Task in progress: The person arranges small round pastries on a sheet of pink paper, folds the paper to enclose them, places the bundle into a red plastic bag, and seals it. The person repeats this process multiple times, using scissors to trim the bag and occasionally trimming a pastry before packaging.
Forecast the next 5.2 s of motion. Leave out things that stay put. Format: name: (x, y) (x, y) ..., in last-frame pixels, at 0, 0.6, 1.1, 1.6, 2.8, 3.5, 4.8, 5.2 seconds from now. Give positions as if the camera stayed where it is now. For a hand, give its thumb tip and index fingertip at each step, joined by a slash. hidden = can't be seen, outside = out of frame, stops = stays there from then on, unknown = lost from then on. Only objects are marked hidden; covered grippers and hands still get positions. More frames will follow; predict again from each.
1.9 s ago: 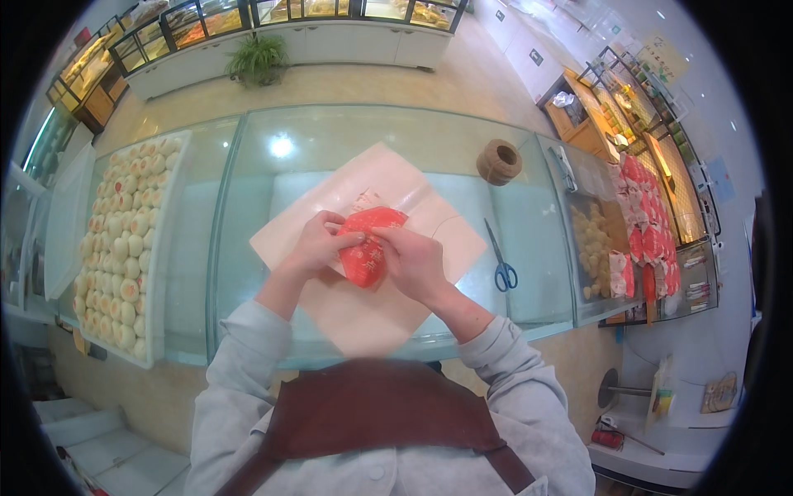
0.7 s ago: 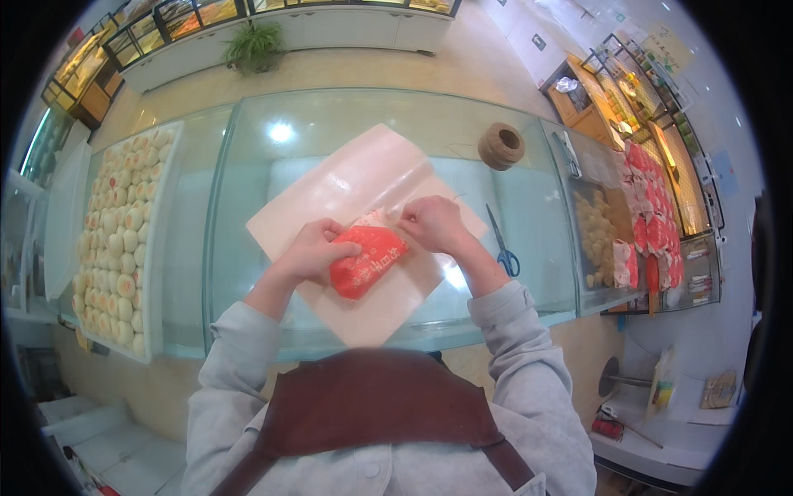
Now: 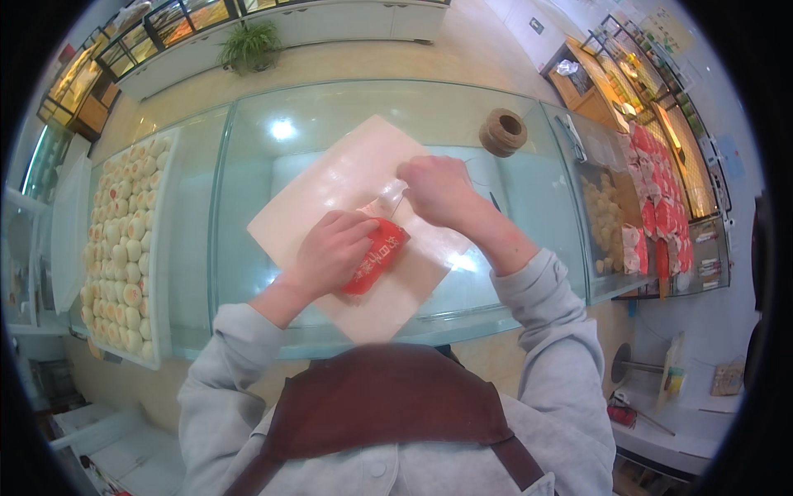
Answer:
blue-handled scissors: (494, 202) (494, 202) (506, 235) (482, 270) (454, 213) stops
length of brown twine: (389, 205) (368, 218) (385, 207) (395, 222) (350, 247) (349, 259) hidden hidden
left hand: (358, 250)/(364, 243) (360, 242)/(363, 237) (358, 235)/(358, 232) (361, 234)/(360, 232) (357, 247)/(349, 253) (341, 237)/(338, 245) (337, 253)/(340, 251) (335, 253)/(336, 261)
right hand: (402, 188)/(410, 187) (373, 236)/(370, 238) (512, 260)/(519, 250) (484, 293)/(483, 267) (460, 228)/(462, 213) (349, 278)/(358, 270) (340, 239)/(342, 237) (340, 263)/(352, 253)

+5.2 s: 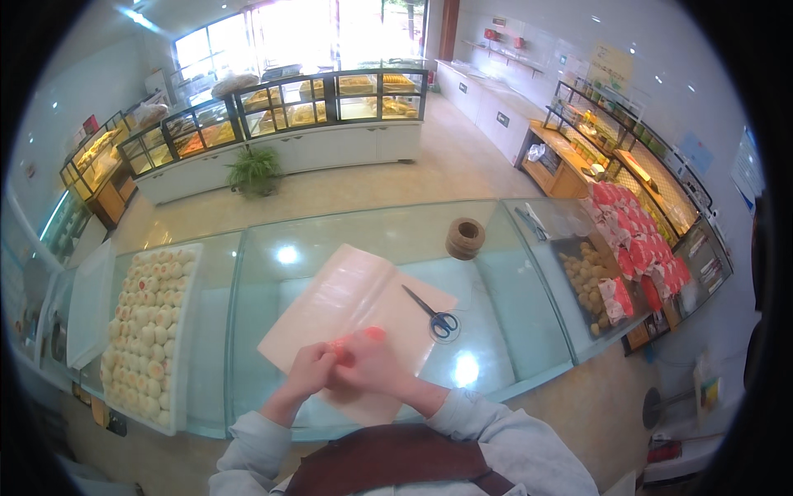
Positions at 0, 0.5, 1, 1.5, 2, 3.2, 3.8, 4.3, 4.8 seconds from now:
pastry parcel with red label: (354, 356) (351, 357) (350, 359) (354, 355) (352, 357) (355, 361) (349, 369) (388, 359) (643, 296)
left hand: (332, 356)/(334, 363) (327, 351)/(333, 358) (323, 359)/(322, 360) (329, 358)/(329, 362) (337, 363)/(338, 361) (321, 357)/(323, 352) (340, 384)/(326, 347) (312, 376)/(295, 356) (442, 384)/(427, 363)
right hand: (335, 361)/(346, 353) (335, 360)/(343, 357) (345, 373)/(350, 368) (342, 364)/(338, 367) (345, 363)/(341, 337) (356, 380)/(361, 370) (353, 388)/(342, 350) (392, 388)/(393, 338) (638, 300)/(654, 290)

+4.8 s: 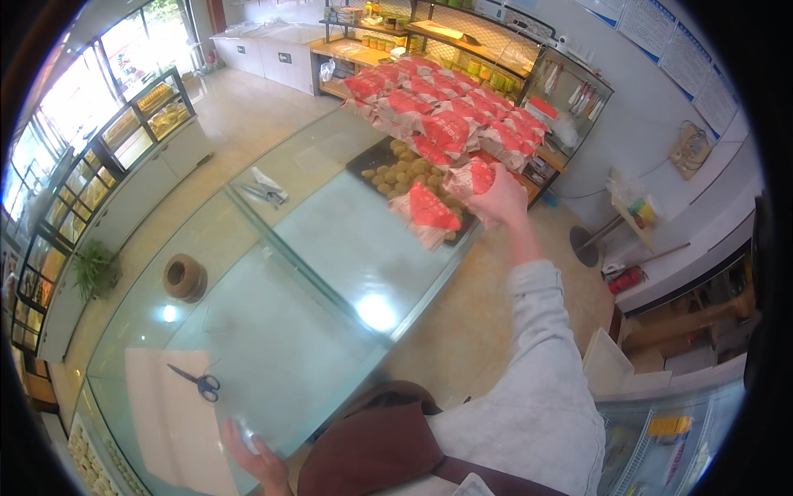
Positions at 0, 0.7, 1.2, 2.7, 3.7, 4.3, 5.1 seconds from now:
pastry parcel with red label: (475, 186) (489, 173) hidden hidden hidden hidden hidden
second pastry parcel with red label: (426, 215) (418, 208) (481, 177) hidden hidden hidden hidden
pink wrapping paper sheet: (176, 422) (176, 422) (176, 422) (176, 422) (158, 458) (149, 461) (149, 461)
left hand: (254, 437)/(231, 422) (285, 411)/(265, 399) (289, 410)/(265, 399) (274, 458)/(253, 453) (187, 477)/(162, 472) unknown
right hand: (466, 198)/(491, 169) (401, 233)/(418, 202) (467, 188)/(491, 166) (346, 183)/(352, 182) (188, 415)/(172, 396) (114, 480)/(95, 469) unknown

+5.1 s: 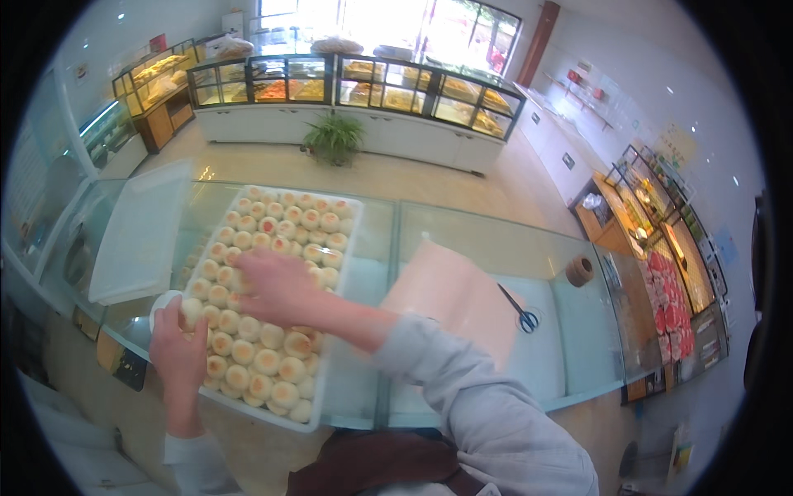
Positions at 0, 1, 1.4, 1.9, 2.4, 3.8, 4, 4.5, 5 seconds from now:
round pastry with orange top: (191, 309) (438, 325) (442, 328) (442, 328) (442, 328) hidden hidden (438, 327) (434, 326)
round pastry with orange top: hidden hidden hidden hidden hidden hidden (383, 290) (472, 320) (467, 323)
round pastry with orange top: hidden hidden hidden (348, 221) (344, 217) hidden hidden (456, 344) (456, 344)
left hand: (204, 323)/(182, 298) (436, 331)/(414, 315) (440, 362)/(422, 331) (445, 365)/(429, 337) (442, 368)/(426, 337) (440, 377)/(427, 344) (435, 370)/(429, 340) (430, 365)/(429, 336) (425, 365)/(430, 341)
right hand: (250, 295)/(249, 268) (455, 331)/(455, 311) (458, 326)/(462, 301) (344, 233)/(342, 205) (350, 229)/(350, 208) (290, 309)/(285, 292) (392, 308)/(387, 277) (479, 330)/(473, 308) (480, 345)/(468, 332)

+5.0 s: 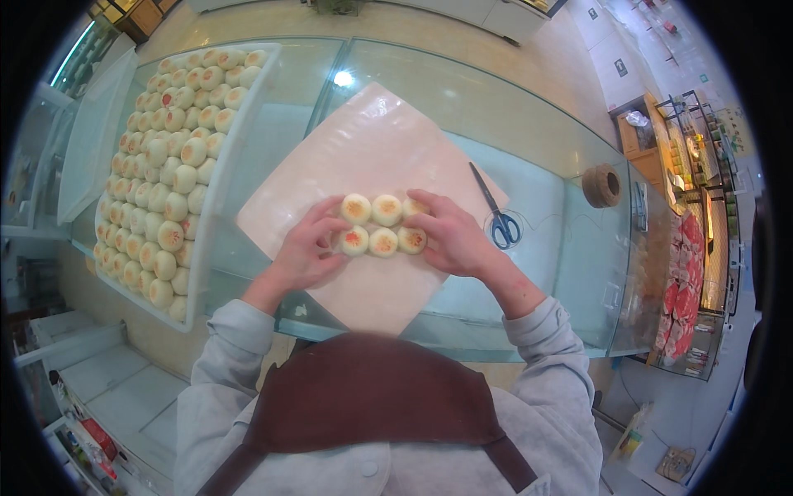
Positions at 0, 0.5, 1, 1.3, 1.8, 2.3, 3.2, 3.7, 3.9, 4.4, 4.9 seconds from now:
round pastry with orange top: hidden hidden (132, 168) (146, 162) (163, 148) (199, 175) (283, 233) stops
round pale pastry: hidden hidden hidden hidden (199, 136) (193, 135) (460, 222) stops
round pastry with orange top: hidden hidden hidden hidden hidden (206, 149) (455, 252) stops
round pastry with bright red blot: (169, 98) (169, 98) (169, 98) (169, 98) (169, 98) (169, 98) (176, 97) (174, 93) (219, 89) (297, 132) (291, 129)
left hand: (342, 257)/(351, 227) (342, 251)/(349, 223) (244, 291)/(223, 251) (164, 173)/(157, 144) (166, 161)/(163, 135) (289, 258)/(282, 227) (171, 101)/(174, 92) (177, 94)/(170, 83) (217, 102)/(213, 89) (298, 140)/(292, 129) (282, 122)/(286, 117)
right hand: (424, 245)/(407, 225) (420, 251)/(400, 220) (324, 218)/(294, 168) (221, 160)/(210, 133) (205, 144)/(207, 121) (196, 144)/(197, 125) (459, 236)/(469, 220) (458, 234)/(476, 215) (464, 233)/(488, 210) (473, 244)/(497, 215) (479, 238)/(500, 212)

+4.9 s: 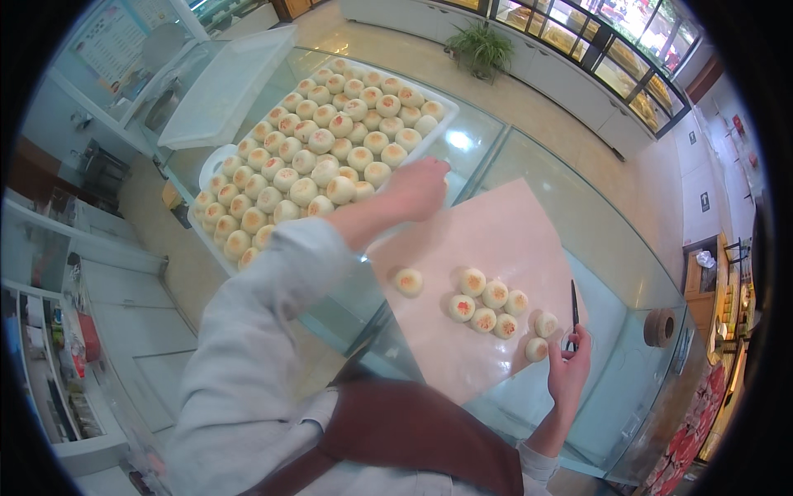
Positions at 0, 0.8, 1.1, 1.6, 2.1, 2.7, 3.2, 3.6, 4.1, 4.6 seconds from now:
blue-handled scissors: (575, 320) (575, 320) (575, 320) (575, 320) (575, 320) (575, 320) (575, 320) (597, 357) (598, 382) (598, 382)
round pastry with orange top: (408, 281) (408, 281) (408, 281) (412, 280) (475, 313) stops
round pale pastry: (545, 324) (546, 324) (543, 320) (545, 318) (513, 297) stops
round pastry with orange top: (537, 348) (536, 347) (532, 346) (533, 343) (501, 324) stops
round pastry with orange top: hidden (419, 245) (420, 253) (423, 254) (490, 290) stops
left hand: (438, 181)/(440, 176) (403, 246)/(428, 230) (401, 256)/(426, 248) (394, 286)/(426, 273) (456, 321)/(488, 303) (463, 319)/(488, 306) (456, 332)/(489, 300) (442, 376)/(462, 369) (455, 354)/(464, 355) (458, 358)/(466, 356)
right hand: (553, 344)/(577, 328) (539, 356)/(559, 321) (542, 358)/(534, 330) (534, 355)/(535, 331) (505, 334)/(501, 306) (503, 330)/(497, 307) (534, 334)/(545, 306) (576, 370)/(591, 359) (471, 407)/(482, 383) (441, 393)/(453, 381)

